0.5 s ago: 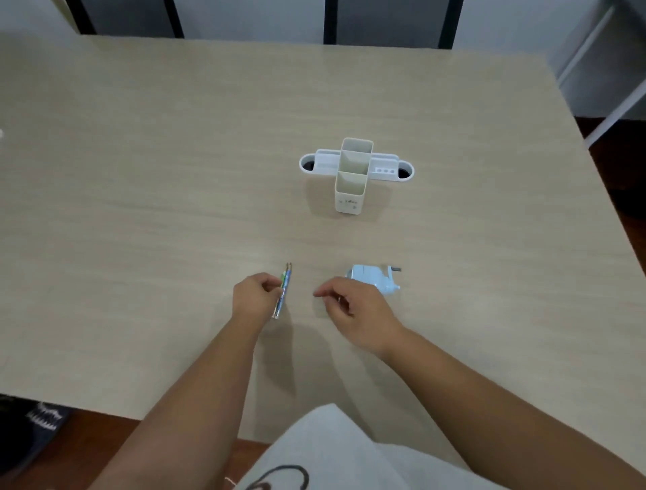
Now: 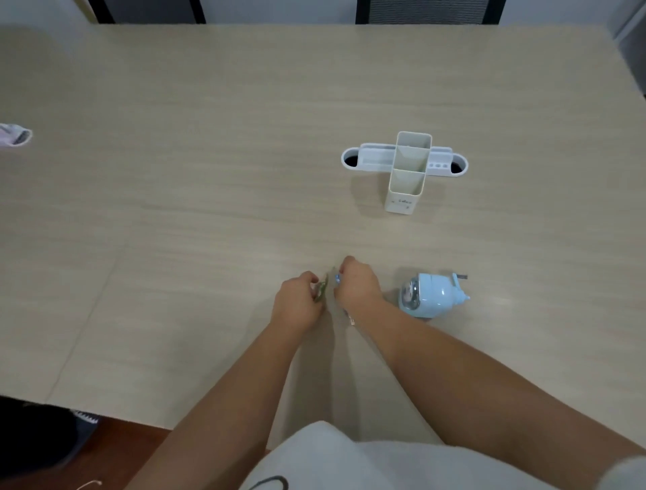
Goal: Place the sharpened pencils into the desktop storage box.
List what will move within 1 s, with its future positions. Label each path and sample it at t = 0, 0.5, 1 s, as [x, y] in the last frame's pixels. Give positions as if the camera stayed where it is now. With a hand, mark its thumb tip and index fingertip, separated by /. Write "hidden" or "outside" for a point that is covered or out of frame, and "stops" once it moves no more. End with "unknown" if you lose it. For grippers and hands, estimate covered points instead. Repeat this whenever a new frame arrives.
blue patterned pencil: [342, 298] [411, 170] [405, 180]
green patterned pencil: [321, 290] [377, 171] [395, 178]
left hand: [321, 297]/[317, 282] [382, 179]/[382, 176] [389, 177]/[394, 180]
right hand: [341, 285]/[344, 274] [416, 167]/[414, 163] [411, 184]/[404, 173]

